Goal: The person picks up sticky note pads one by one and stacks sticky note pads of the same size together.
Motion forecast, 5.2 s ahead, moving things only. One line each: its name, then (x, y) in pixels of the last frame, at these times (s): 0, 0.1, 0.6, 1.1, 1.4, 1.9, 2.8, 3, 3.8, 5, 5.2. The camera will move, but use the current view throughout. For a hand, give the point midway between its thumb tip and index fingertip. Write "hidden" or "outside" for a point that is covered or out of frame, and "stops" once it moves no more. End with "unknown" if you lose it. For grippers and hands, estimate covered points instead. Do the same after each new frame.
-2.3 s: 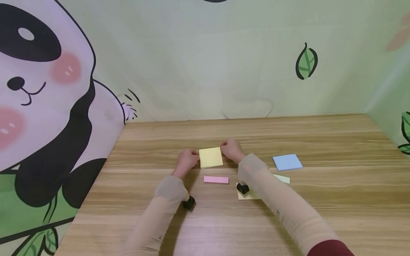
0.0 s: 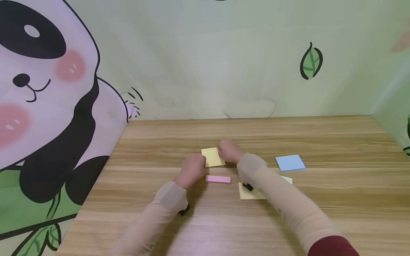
left hand: (201, 166) (201, 166) (201, 165) (204, 165) (209, 166) (213, 167) (199, 154) (195, 156) stops
right hand: (217, 149) (217, 149) (217, 148) (218, 149) (219, 146) (219, 147) (228, 148) (225, 150) (222, 151) stops

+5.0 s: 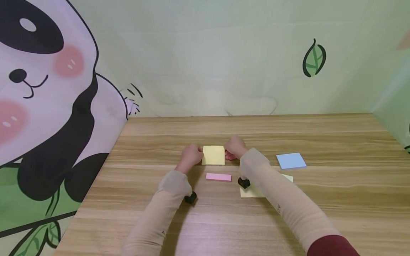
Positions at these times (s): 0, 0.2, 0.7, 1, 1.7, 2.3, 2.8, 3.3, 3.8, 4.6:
left hand: (196, 153) (195, 155) (197, 158) (196, 158) (197, 163) (214, 171) (226, 184) (234, 191) stops
right hand: (222, 148) (223, 150) (222, 154) (222, 154) (227, 157) (237, 164) (242, 169) (246, 173) stops

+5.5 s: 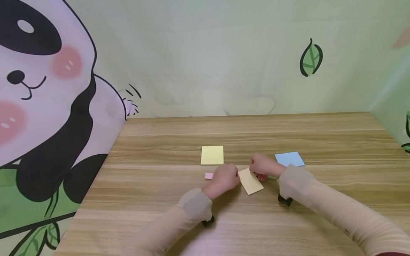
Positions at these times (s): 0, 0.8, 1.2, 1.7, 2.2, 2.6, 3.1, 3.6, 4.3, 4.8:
cream rectangular sticky note pad: (250, 181) (249, 178) (248, 174) (247, 168) stops
left hand: (230, 175) (231, 177) (231, 173) (231, 168) (231, 171) (232, 169) (231, 170) (232, 170) (237, 166) (244, 164)
right hand: (247, 166) (250, 167) (249, 164) (248, 160) (250, 163) (249, 163) (249, 163) (250, 164) (270, 157) (279, 151)

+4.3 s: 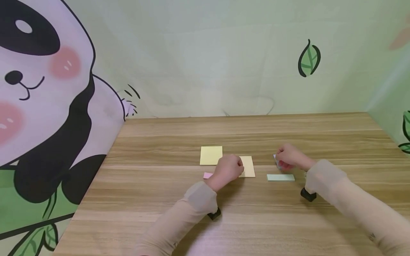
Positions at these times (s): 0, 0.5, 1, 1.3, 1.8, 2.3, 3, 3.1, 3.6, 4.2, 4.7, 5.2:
left hand: (236, 166) (243, 165) (257, 166) (262, 168) (268, 170) (269, 170) (269, 170) (269, 170) (266, 168) (264, 165) (265, 165) (265, 169)
right hand: (268, 157) (277, 151) (274, 147) (276, 148) (277, 150) (277, 150) (279, 153) (279, 153) (279, 154) (280, 154) (279, 156) (281, 160)

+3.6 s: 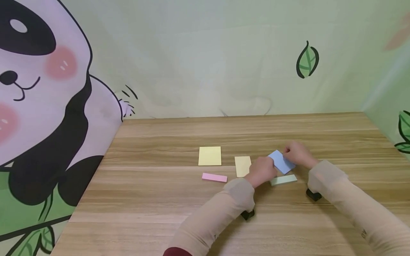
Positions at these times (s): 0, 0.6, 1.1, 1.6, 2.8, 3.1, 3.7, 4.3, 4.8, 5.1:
right hand: (278, 154) (278, 155) (278, 156) (280, 160) (279, 155) (278, 154) (277, 154) (269, 157) (266, 158) (265, 157)

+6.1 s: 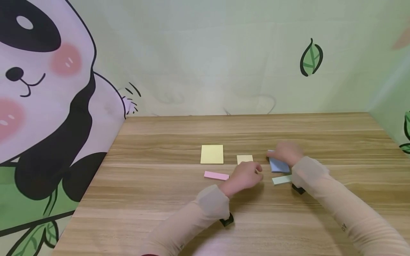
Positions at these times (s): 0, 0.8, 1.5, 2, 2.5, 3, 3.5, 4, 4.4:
blue rectangular sticky note pad: (278, 161) (265, 161) (254, 163) (249, 164) stops
left hand: (255, 170) (245, 161) (237, 159) (231, 160) stops
right hand: (265, 153) (254, 155) (243, 155) (239, 156) (237, 157) (236, 157) (248, 153) (249, 156) (248, 157)

